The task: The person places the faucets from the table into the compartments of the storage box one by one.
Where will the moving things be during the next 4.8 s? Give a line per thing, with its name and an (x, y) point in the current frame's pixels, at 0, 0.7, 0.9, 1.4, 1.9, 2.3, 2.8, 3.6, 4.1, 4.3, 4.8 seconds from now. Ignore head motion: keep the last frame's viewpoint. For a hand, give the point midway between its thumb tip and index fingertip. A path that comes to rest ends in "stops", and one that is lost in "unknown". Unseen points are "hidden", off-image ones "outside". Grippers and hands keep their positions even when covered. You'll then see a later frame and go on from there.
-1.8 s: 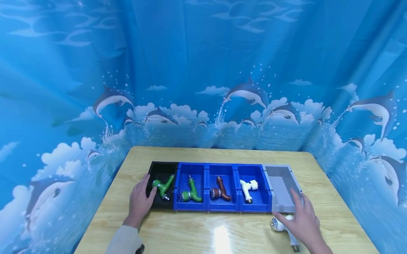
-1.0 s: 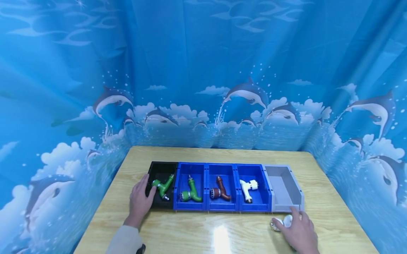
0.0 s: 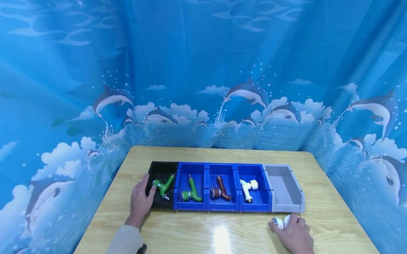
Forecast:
white faucet with chrome nozzle: (285, 223) (285, 223) (285, 223) (285, 223) (287, 223) (288, 220) (288, 214) (289, 200) (290, 193) (290, 190) (288, 184)
right hand: (280, 221) (281, 221) (281, 222) (281, 224) (283, 224) (283, 221) (285, 214) (286, 199) (286, 192) (287, 189) (287, 184)

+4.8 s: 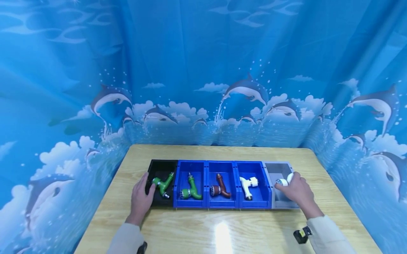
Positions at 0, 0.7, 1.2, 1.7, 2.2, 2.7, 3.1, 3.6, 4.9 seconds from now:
white faucet with chrome nozzle: (288, 181) (285, 177) (285, 176) (285, 176) (283, 178) (280, 182) (279, 184) stops
right hand: (286, 181) (284, 177) (283, 176) (283, 176) (279, 175) (279, 180) (278, 181) stops

